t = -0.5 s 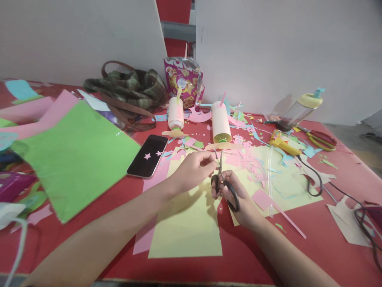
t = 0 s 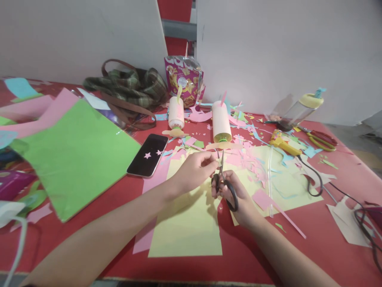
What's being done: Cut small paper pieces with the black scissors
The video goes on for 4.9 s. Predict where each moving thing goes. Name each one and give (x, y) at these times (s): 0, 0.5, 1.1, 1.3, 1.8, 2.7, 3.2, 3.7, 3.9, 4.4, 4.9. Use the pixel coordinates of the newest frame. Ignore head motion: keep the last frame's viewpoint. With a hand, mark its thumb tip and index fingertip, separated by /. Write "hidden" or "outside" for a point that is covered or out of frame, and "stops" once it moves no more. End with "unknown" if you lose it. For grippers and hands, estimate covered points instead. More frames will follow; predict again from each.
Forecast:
black-handled scissors: (221, 176) (221, 176) (221, 177) (220, 178) (218, 181) (227, 177) (229, 176) (230, 174) (226, 174) (220, 176) (221, 176)
small yellow paper piece: (219, 163) (219, 163) (218, 163) (216, 163) (213, 164) (217, 185) (219, 182) (218, 183) (216, 166) (218, 163) (219, 164)
left hand: (216, 163)/(214, 173) (217, 163)/(215, 173) (215, 164)/(214, 173) (213, 164)/(212, 172) (211, 165)/(205, 172) (212, 188)/(210, 195) (214, 180)/(212, 189) (215, 182)/(211, 190) (213, 168)/(209, 178) (214, 166)/(211, 175) (216, 167)/(215, 177)
right hand: (224, 185)/(224, 183) (224, 185)/(224, 183) (222, 187)/(223, 184) (221, 188)/(223, 185) (218, 190)/(221, 186) (217, 190)/(231, 177) (219, 188)/(231, 177) (221, 185)/(233, 176) (223, 184)/(229, 177) (222, 189)/(223, 180) (223, 188)/(223, 181)

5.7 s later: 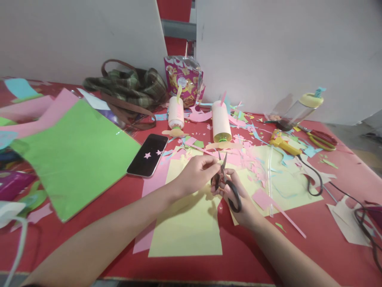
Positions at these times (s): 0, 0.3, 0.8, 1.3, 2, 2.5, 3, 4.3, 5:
black-handled scissors: (222, 174) (222, 174) (222, 175) (220, 177) (217, 180) (217, 182) (218, 183) (230, 175) (223, 174)
small yellow paper piece: (221, 163) (221, 163) (220, 163) (217, 165) (214, 167) (213, 167) (213, 168) (217, 186) (216, 160)
left hand: (218, 167)/(216, 178) (219, 167)/(217, 178) (219, 167)/(217, 177) (215, 166)/(210, 177) (212, 169)/(206, 179) (210, 170)/(204, 178) (209, 169)/(203, 178) (212, 186)/(209, 193) (213, 162)/(209, 173)
right hand: (224, 185)/(223, 180) (224, 184)/(224, 180) (226, 186)/(223, 181) (223, 189)/(222, 183) (223, 191)/(221, 184) (220, 191)/(219, 185) (215, 190)/(221, 184) (219, 189)/(231, 176) (226, 184)/(227, 180)

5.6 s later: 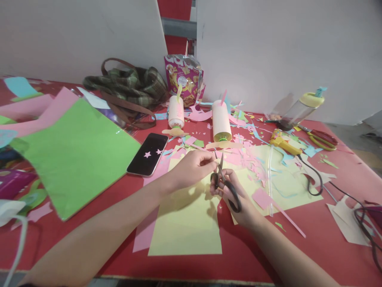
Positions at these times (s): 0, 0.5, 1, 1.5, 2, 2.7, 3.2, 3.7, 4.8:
black-handled scissors: (220, 174) (221, 174) (222, 173) (221, 174) (220, 175) (217, 179) (217, 181) (229, 174) (230, 175)
small yellow paper piece: (217, 162) (219, 162) (220, 161) (219, 162) (217, 163) (214, 164) (212, 165) (216, 184) (218, 185)
left hand: (215, 164)/(213, 174) (217, 163)/(214, 174) (218, 163)/(214, 174) (218, 162)/(215, 174) (215, 164)/(212, 174) (210, 167)/(203, 174) (209, 167)/(202, 173) (211, 187)/(205, 192) (214, 186)/(210, 193)
right hand: (223, 186)/(224, 180) (224, 185)/(225, 180) (225, 184)/(225, 180) (223, 185)/(224, 180) (222, 187)/(224, 182) (218, 190)/(221, 185) (217, 189)/(221, 184) (220, 186)/(232, 176) (218, 187)/(231, 175)

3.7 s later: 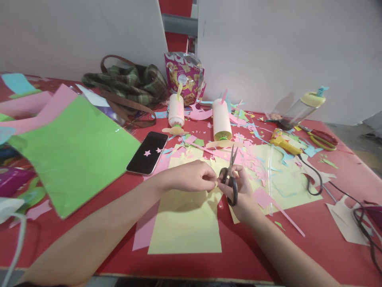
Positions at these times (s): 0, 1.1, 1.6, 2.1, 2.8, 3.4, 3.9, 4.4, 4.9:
black-handled scissors: (230, 173) (230, 174) (223, 172) stops
small yellow paper piece: (217, 183) (218, 184) (215, 156) (217, 159) (219, 160) stops
left hand: (212, 186)/(205, 191) (214, 185)/(210, 192) (214, 157)/(212, 168) (215, 161)/(213, 171) (217, 162)/(214, 173) (217, 163)/(214, 173) (217, 162)/(214, 173) (218, 164)/(217, 174) (219, 164)/(216, 175)
right hand: (220, 185)/(232, 175) (218, 186)/(232, 175) (224, 180)/(226, 177) (223, 185)/(223, 179) stops

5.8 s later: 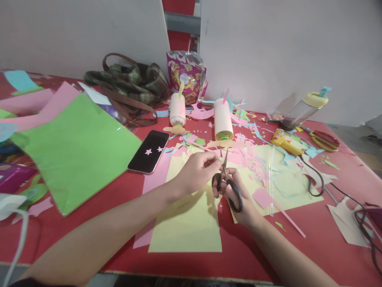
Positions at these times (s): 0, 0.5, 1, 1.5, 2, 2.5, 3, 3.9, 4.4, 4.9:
black-handled scissors: (224, 175) (221, 175) (220, 177) (221, 175) (218, 177) (217, 180) (225, 175) (230, 175) (231, 174) (223, 174)
small yellow paper piece: (222, 161) (219, 161) (217, 163) (218, 164) (215, 164) (212, 164) (213, 176) (218, 184) (219, 183) (216, 154)
left hand: (221, 163)/(215, 174) (216, 162)/(211, 172) (213, 165)/(206, 172) (216, 165)/(211, 174) (211, 166)/(204, 174) (208, 166)/(201, 173) (209, 175)/(204, 181) (213, 184)/(210, 192) (214, 185)/(209, 193) (215, 155)/(214, 167)
right hand: (228, 185)/(225, 181) (224, 188)/(225, 183) (223, 190)/(222, 184) (228, 190)/(224, 183) (223, 191)/(221, 184) (217, 190)/(220, 184) (219, 187)/(229, 179) (219, 187)/(231, 177) (220, 187)/(233, 176) (223, 186)/(227, 179)

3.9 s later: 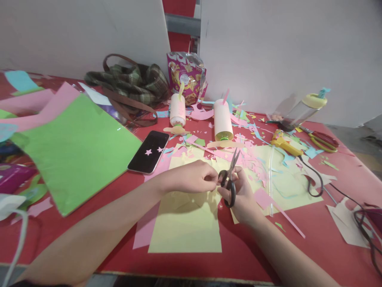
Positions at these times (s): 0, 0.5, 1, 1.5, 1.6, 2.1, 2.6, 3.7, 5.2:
black-handled scissors: (230, 175) (231, 175) (223, 174) (222, 174) (222, 174) (223, 173) stops
small yellow paper piece: (218, 184) (219, 183) (216, 155) (219, 162) (220, 162) (222, 162) (220, 162) (218, 179) (216, 157)
left hand: (213, 184)/(210, 192) (214, 185)/(208, 193) (215, 156)/(214, 167) (217, 164)/(215, 174) (217, 164)/(215, 175) (218, 164)/(220, 175) (218, 163)/(215, 173) (214, 178)/(210, 187) (215, 157)/(214, 167)
right hand: (219, 188)/(231, 177) (220, 188)/(233, 176) (223, 186)/(226, 179) (226, 188)/(225, 179) (225, 188)/(225, 179) (227, 185)/(225, 180) (227, 185)/(225, 180) (222, 185)/(230, 178) (224, 185)/(228, 179)

